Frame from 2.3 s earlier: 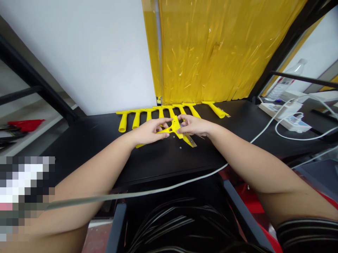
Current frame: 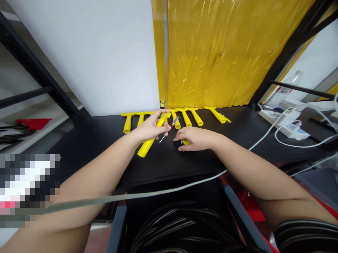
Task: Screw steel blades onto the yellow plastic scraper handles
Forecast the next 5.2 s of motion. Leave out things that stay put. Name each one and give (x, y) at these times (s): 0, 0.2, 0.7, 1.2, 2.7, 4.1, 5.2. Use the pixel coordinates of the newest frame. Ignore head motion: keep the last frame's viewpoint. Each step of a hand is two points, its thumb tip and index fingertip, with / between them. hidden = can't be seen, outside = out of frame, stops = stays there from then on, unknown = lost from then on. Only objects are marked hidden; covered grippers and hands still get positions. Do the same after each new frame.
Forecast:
small red-handled screwdriver: (169, 129) (169, 129) (170, 130) (170, 128) (169, 127) (170, 120) (170, 121)
left hand: (172, 128)/(170, 113) (172, 129)/(170, 113) (172, 130)/(171, 114) (171, 128)/(169, 112) (171, 127)/(168, 111) (170, 121)/(164, 107) (169, 122)/(165, 108)
right hand: (180, 149)/(173, 143) (182, 151)/(176, 146) (191, 147)/(185, 148) (195, 151)/(188, 142) unknown

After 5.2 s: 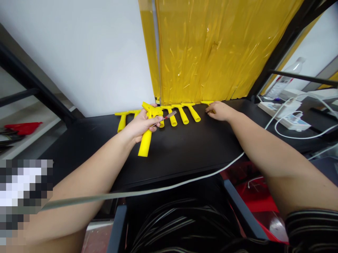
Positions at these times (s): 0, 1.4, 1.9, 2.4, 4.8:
yellow plastic scraper handle: (148, 131) (150, 128) (159, 125) (194, 100) hidden
small red-handled screwdriver: (165, 118) (174, 141) stops
left hand: (163, 120)/(158, 105) (149, 108)/(154, 112) (160, 108)/(153, 109) (167, 121)/(158, 109) unknown

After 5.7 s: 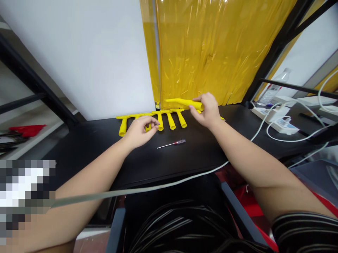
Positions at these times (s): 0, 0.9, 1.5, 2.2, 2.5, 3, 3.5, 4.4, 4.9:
yellow scraper with steel blade: (187, 103) (149, 129) (163, 143) stops
small red-handled screwdriver: (173, 143) (180, 143) (180, 118) (175, 122) stops
left hand: (159, 127)/(159, 125) (160, 128)/(158, 128) (170, 148)/(168, 143) stops
right hand: (190, 108)/(191, 104) (190, 140)/(185, 143) (180, 116)/(182, 106) (173, 123)/(177, 112) (173, 123)/(177, 113) (171, 120)/(179, 115) (173, 114)/(179, 114) (172, 109)/(175, 114) (173, 109)/(176, 116)

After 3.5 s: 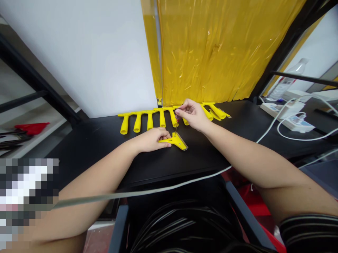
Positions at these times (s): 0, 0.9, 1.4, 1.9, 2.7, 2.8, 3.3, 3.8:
right hand: (175, 111)/(182, 110) (174, 105)/(178, 111) (175, 106)/(179, 113) (176, 104)/(178, 114) (174, 104)/(177, 111) (172, 108)/(177, 113) (173, 109)/(176, 116) (177, 105)/(176, 115)

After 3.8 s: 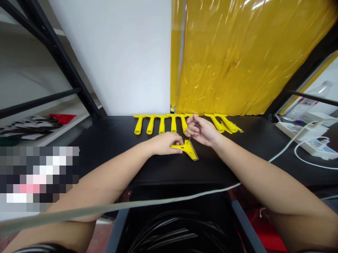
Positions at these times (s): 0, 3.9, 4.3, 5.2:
small red-handled screwdriver: (192, 131) hidden (226, 97) (197, 137)

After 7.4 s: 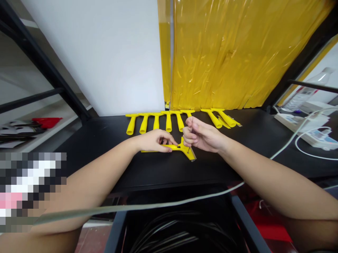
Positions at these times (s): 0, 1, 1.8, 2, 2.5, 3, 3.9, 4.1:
right hand: (192, 121)/(191, 128) (192, 123)/(194, 127) (193, 120)/(189, 129) (194, 123)/(194, 132) (192, 123)/(192, 134) (192, 120)/(187, 130) (194, 124)/(188, 133) (195, 126)/(195, 134)

